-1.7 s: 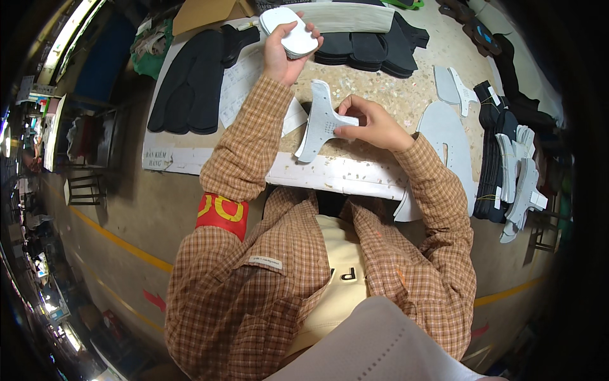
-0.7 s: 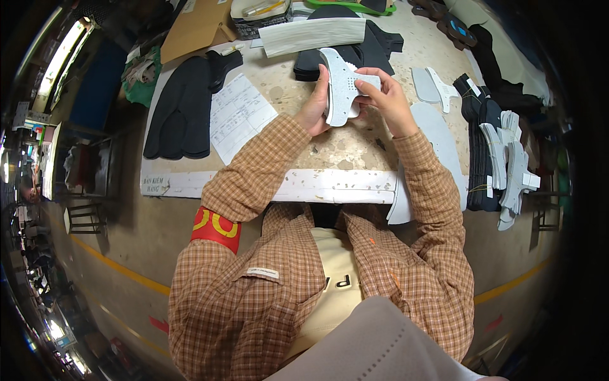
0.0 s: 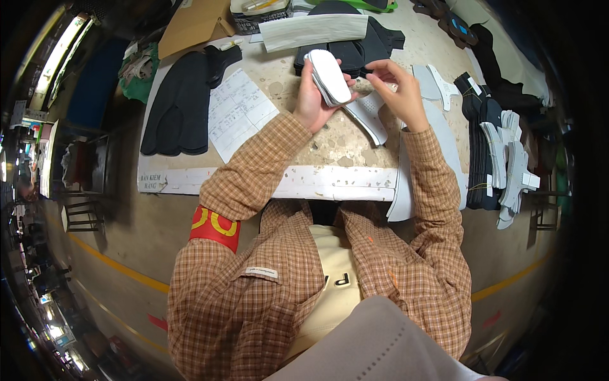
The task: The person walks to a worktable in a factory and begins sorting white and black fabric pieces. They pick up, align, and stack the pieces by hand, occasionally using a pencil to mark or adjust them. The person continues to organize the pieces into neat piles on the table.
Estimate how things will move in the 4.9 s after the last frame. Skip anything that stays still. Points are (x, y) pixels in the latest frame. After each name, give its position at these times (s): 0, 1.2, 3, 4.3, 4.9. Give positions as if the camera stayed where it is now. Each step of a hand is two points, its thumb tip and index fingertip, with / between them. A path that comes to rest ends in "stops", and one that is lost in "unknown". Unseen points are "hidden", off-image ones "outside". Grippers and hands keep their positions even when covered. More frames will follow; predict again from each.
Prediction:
stack of light grey oval fabric pieces: (329, 77) (342, 90) (297, 61) (344, 109) (349, 83)
stack of light grey T-shaped perforated pieces: (367, 112) (367, 112) (362, 113) (346, 87) (353, 78)
left hand: (304, 60)/(340, 62) (345, 84)/(356, 83) (306, 56)/(316, 50) (343, 77)/(359, 86) (348, 98)/(340, 73)
right hand: (370, 77)/(369, 67) (344, 119)/(339, 63) (368, 100)/(371, 85) (364, 98)/(363, 71) (350, 92)/(351, 62)

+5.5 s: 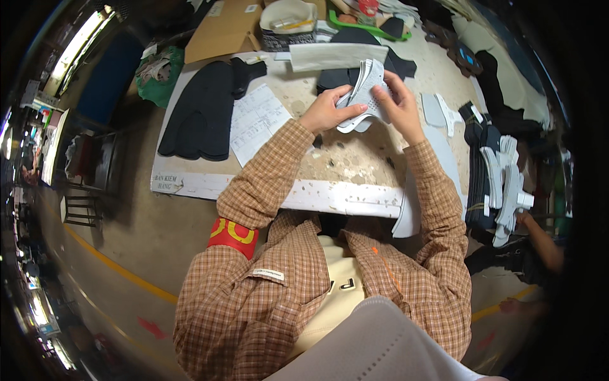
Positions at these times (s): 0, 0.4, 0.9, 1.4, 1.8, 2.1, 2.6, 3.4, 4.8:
stack of light grey oval fabric pieces: (354, 100) (288, 47) (285, 48) (287, 47) (295, 50) (315, 58) (330, 71) (335, 78) (319, 77)
stack of light grey T-shaped perforated pieces: (366, 93) (274, 50) (271, 49) (272, 50) (279, 50) (299, 55) (315, 65) (319, 59) (327, 65)
yellow rubber band: hidden hidden hidden hidden hidden hidden (344, 61) (359, 69) (343, 69)
left hand: (363, 107)/(362, 93) (269, 55)/(280, 46) (262, 55)/(275, 44) (263, 54)/(275, 43) (270, 56)/(287, 44) (288, 59)/(306, 52) (303, 67)/(322, 63) (317, 70)/(320, 59) (329, 82)/(324, 64)
right hand: (375, 87)/(375, 71) (315, 15)/(318, 12) (296, 20)/(299, 20) (294, 7)/(296, 4) outside (320, 38)/(311, 30) (339, 57)/(330, 49) (366, 57)/(340, 36) (342, 53)/(336, 46)

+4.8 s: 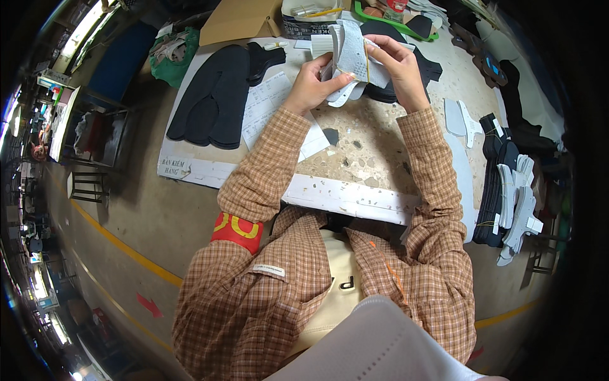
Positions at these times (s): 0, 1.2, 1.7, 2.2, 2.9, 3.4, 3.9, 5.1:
stack of light grey T-shaped perforated pieces: (350, 59) (362, 145) stops
yellow rubber band: (367, 65) hidden hidden hidden hidden hidden (361, 153) (361, 153)
yellow pencil: (324, 12) (324, 13) outside (347, 4) outside (346, 57) (372, 66) (381, 84)
small bundle of white paper labels: hidden hidden (312, 10) (302, 6) outside (328, 68) (342, 83) (343, 88)
left hand: (351, 77)/(347, 57) (351, 75)/(352, 70) (355, 74)/(359, 73) (353, 75)/(353, 71) (333, 57)/(343, 58) (318, 52)/(346, 50) (331, 64)/(346, 61) (336, 68)/(346, 64)
right hand: (368, 48)/(361, 40) (338, 12)/(341, 6) outside (301, 10)/outside outside (337, 87)/(329, 42) (353, 80)/(359, 60) (350, 82)/(356, 71)

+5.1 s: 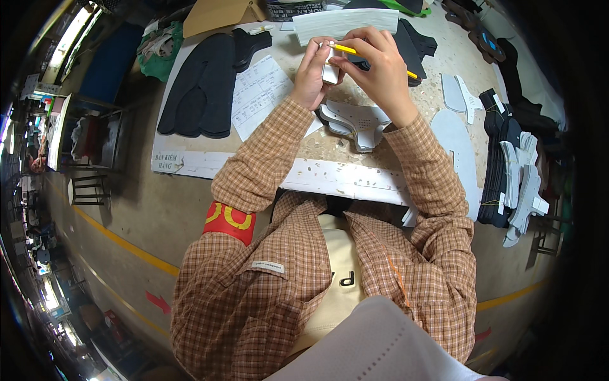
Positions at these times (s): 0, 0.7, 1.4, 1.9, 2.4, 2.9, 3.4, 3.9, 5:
yellow pencil: (371, 59) (395, 41) (354, 5) (390, 23) (418, 79) (400, 89) (393, 86) stops
small bundle of white paper labels: (331, 65) (318, 54) (315, 0) hidden hidden hidden hidden hidden hidden
white paper label: hidden (364, 73) (359, 113) (359, 113) (353, 106) (347, 109) stops
left hand: (323, 46)/(334, 41) (305, 38)/(317, 34) (315, 33)/(315, 23) (356, 111)/(351, 97) (346, 98)/(341, 99) (338, 102)/(337, 105) (339, 104)/(331, 105) (339, 103)/(331, 105) (341, 106)/(325, 103)
right hand: (339, 59)/(344, 47) (367, 57)/(369, 52) (312, 5)/outside (374, 1)/outside (405, 47)/(364, 66) (341, 94)/(357, 100) (340, 98)/(358, 106) (344, 96)/(362, 103) (347, 100)/(360, 105)

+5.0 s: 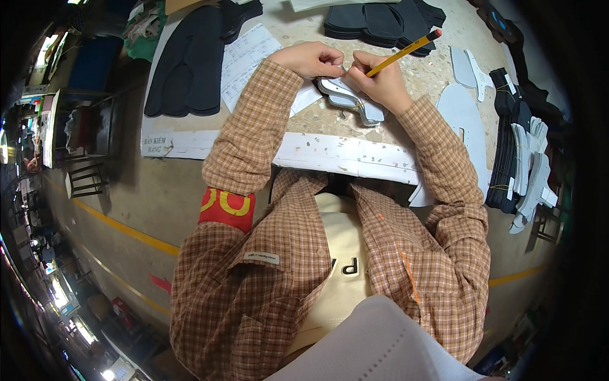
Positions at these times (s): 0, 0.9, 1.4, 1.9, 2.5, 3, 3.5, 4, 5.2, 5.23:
stack of light grey T-shaped perforated pieces: (354, 99) (354, 99) (354, 99) (368, 101) (323, 14) (307, 12) (337, 24) (345, 32) (570, 142) (568, 144)
yellow pencil: (397, 56) outside outside stops
white paper label: (348, 81) outside outside outside outside outside (354, 15) (353, 40) hidden hidden
left hand: (341, 75)/(324, 72) outside/(313, 2) (346, 6)/(341, 9) (380, 111)/(374, 83) (341, 12)/(365, 13) (350, 36)/(355, 12) (353, 50)/(356, 15) (337, 31)/(354, 15) (350, 30)/(359, 29) (349, 30)/(358, 29)
right hand: (348, 69)/(363, 74) outside outside outside outside outside (369, 6)/outside (358, 19)/(352, 11) (570, 160)/(570, 153) (570, 161)/(570, 154)

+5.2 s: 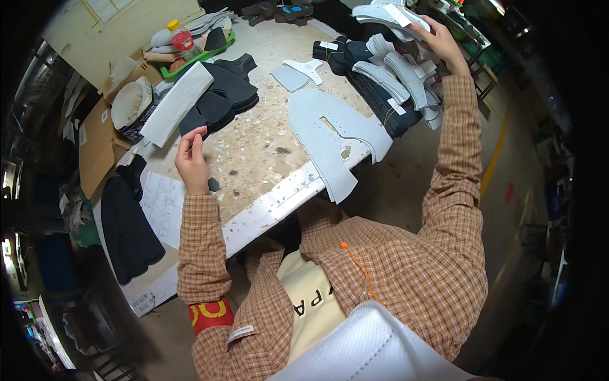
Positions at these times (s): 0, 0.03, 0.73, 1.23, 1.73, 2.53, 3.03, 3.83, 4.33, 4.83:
stack of light grey T-shaped perforated pieces: (390, 17) (393, 20) (387, 46) stops
white paper label: (398, 15) (400, 16) (389, 42) (389, 42) hidden hidden hidden hidden hidden hidden
stack of long white fabric strips: (177, 104) (177, 104) (177, 104) (177, 104) (177, 104) (183, 113) stops
bunch of wide white fabric strips: hidden hidden hidden hidden hidden hidden hidden (162, 97) (237, 161) (237, 161)
left hand: (198, 134)/(202, 128) (197, 135)/(202, 128) (193, 138)/(197, 132) (175, 143)/(170, 137) (175, 145)/(168, 140) (144, 156)/(139, 152) (173, 146)/(168, 141) (133, 170)/(124, 170) (141, 159)/(137, 156) (171, 143)/(174, 139)
right hand: (408, 26)/(406, 21) (411, 26)/(409, 23) (411, 26)/(405, 14) (215, 180)/(197, 186) (196, 158)/(191, 163) (161, 103)/(150, 104) (125, 75)/(122, 73) (215, 79)/(191, 81) (277, 116)/(278, 120) (262, 74)/(254, 79)

